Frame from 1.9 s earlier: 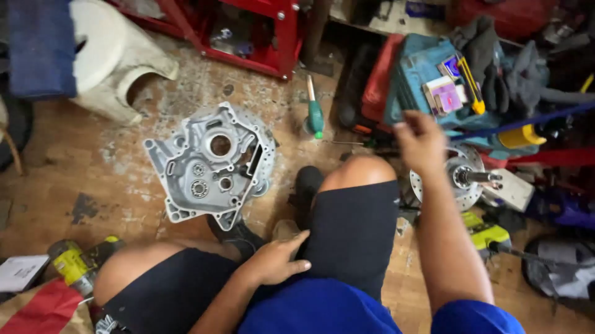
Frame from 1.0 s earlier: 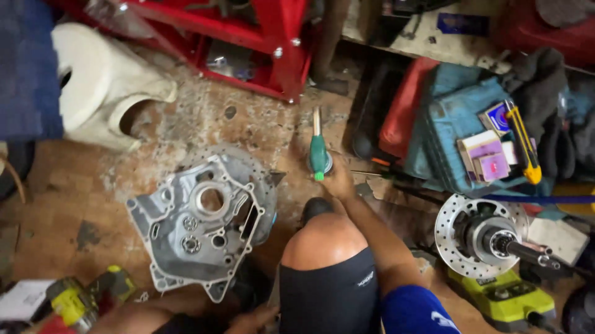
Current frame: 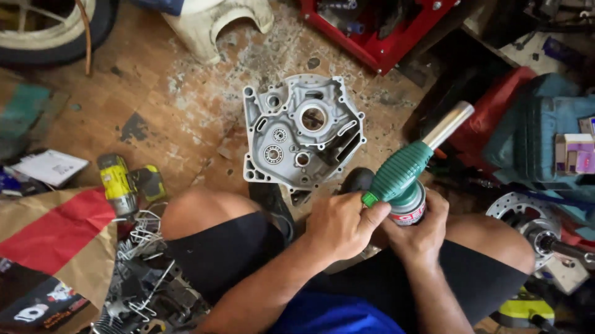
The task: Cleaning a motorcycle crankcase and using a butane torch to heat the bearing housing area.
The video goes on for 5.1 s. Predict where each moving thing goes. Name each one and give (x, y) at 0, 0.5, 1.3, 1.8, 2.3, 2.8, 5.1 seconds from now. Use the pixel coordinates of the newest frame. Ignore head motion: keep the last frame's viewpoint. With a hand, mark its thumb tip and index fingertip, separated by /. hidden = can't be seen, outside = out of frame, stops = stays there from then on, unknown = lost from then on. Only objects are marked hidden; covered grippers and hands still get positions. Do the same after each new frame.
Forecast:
butane torch with green head and gas can: (405, 195) (393, 229) (372, 198) (378, 192) (383, 190) (357, 203) (563, 168)
left hand: (387, 205)/(362, 218) (412, 260)/(402, 182) (393, 228)/(392, 197) (410, 219)/(402, 196) (417, 218)/(406, 195) (401, 209)/(347, 170) (572, 234)/(589, 201)
right hand: (379, 208)/(422, 193) (381, 240)/(411, 210) (387, 229)/(423, 189) (385, 221)/(426, 177) (387, 223)/(423, 174) (369, 239)/(390, 184) (507, 248)/(568, 198)

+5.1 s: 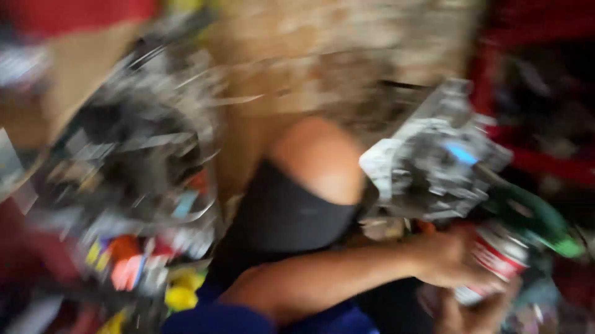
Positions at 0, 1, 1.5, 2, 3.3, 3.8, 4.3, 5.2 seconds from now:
butane torch with green head and gas can: (504, 241) (426, 203) (427, 208) (407, 220) (423, 208) (421, 201) (422, 201) (417, 209)
left hand: (497, 291)/(510, 269) (425, 261)/(421, 214) (427, 267)/(420, 219) (428, 250)/(406, 192) (431, 246)/(426, 205) (432, 241)/(420, 198) (434, 243)/(415, 194) (435, 235)/(414, 174)
right hand: (436, 282)/(494, 262) (407, 269)/(451, 224) (410, 277)/(450, 229) (381, 279)/(425, 240) (400, 276)/(449, 240) (398, 266)/(445, 227) (400, 268)/(447, 228) (392, 273)/(438, 232)

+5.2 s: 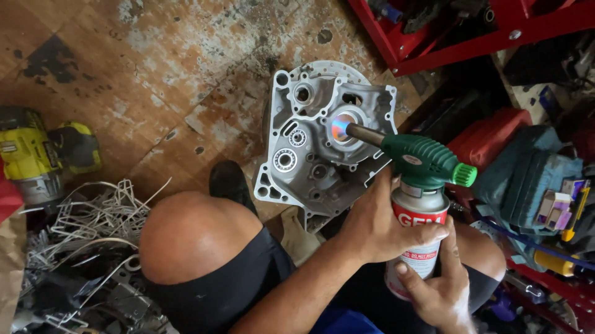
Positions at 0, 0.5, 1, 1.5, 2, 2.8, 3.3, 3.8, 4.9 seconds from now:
butane torch with green head and gas can: (419, 200) (429, 211) (439, 215) (449, 215) (447, 207) (436, 194) (431, 191) (430, 195) (426, 204)
left hand: (438, 233)/(409, 165) (448, 262)/(424, 195) (453, 259)/(444, 206) (458, 258)/(444, 217) (455, 248)/(450, 213) (443, 233)/(425, 197) (440, 231)/(418, 191) (439, 240)/(415, 187) (436, 258)/(418, 216)
right hand: (402, 269)/(448, 220) (416, 281)/(453, 229) (432, 290)/(469, 234) (436, 291)/(481, 236) (431, 282)/(482, 231) (420, 266)/(466, 217) (418, 262)/(461, 209) (422, 270)/(459, 212) (419, 284)/(450, 223)

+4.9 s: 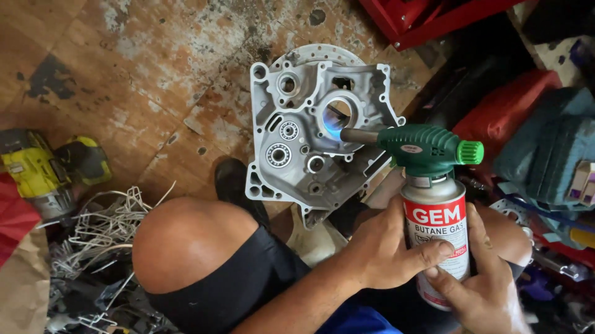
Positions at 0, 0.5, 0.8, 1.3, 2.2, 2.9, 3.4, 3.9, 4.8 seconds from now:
butane torch with green head and gas can: (433, 190) (437, 195) (436, 195) (433, 190) (420, 177) (416, 177) (417, 181) (422, 185) (429, 195)
left hand: (441, 254)/(424, 205) (444, 250)/(428, 208) (441, 248)/(430, 205) (433, 241)/(430, 195) (422, 229)/(410, 191) (422, 234)/(405, 187) (421, 241)/(408, 190) (427, 247)/(416, 194) (432, 256)/(423, 210)
right hand: (432, 276)/(464, 208) (432, 279)/(474, 214) (427, 278)/(475, 218) (422, 272)/(475, 215) (411, 255)/(463, 203) (409, 258)/(457, 200) (414, 264)/(455, 200) (422, 269)/(456, 202) (427, 278)/(473, 218)

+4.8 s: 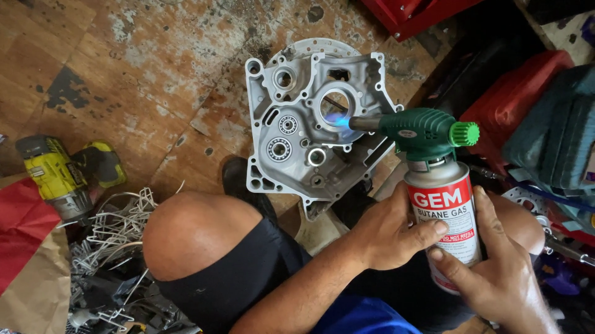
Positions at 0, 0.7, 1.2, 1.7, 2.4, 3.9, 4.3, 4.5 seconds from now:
butane torch with green head and gas can: (436, 174) (433, 170) (430, 163) (424, 156) (419, 156) (426, 169) (429, 172) (431, 174)
left hand: (438, 230)/(430, 189) (431, 225)/(433, 180) (427, 216)/(437, 172) (421, 210)/(420, 167) (419, 208)/(412, 166) (428, 229)/(418, 179) (430, 232)/(420, 186) (431, 232)/(422, 188)
right hand: (440, 259)/(484, 196) (434, 252)/(483, 194) (427, 243)/(478, 187) (419, 235)/(470, 178) (418, 238)/(466, 175) (430, 254)/(469, 187) (434, 257)/(473, 191) (434, 259)/(475, 192)

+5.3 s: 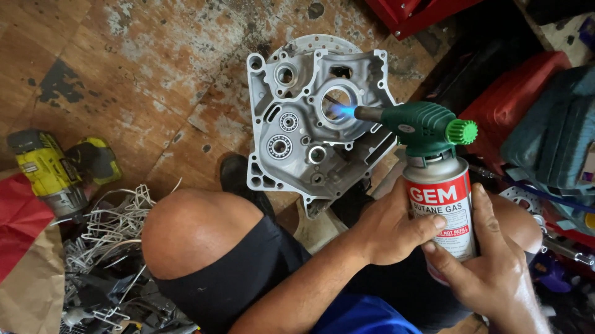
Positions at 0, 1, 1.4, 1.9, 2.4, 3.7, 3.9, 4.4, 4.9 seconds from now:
butane torch with green head and gas can: (435, 170) (429, 155) (425, 150) (419, 149) (420, 152) (431, 168) (433, 172) (441, 175) (440, 172)
left hand: (436, 225)/(431, 182) (426, 208)/(430, 167) (423, 203)/(423, 161) (420, 203)/(413, 163) (422, 210)/(413, 167) (433, 233)/(422, 184) (434, 236)/(423, 189) (438, 239)/(430, 187) (434, 234)/(434, 184)
right hand: (434, 253)/(482, 192) (424, 235)/(474, 179) (419, 228)/(471, 172) (416, 229)/(466, 170) (419, 233)/(464, 170) (440, 255)/(476, 187) (441, 258)/(478, 190) (444, 259)/(487, 192) (444, 256)/(488, 192)

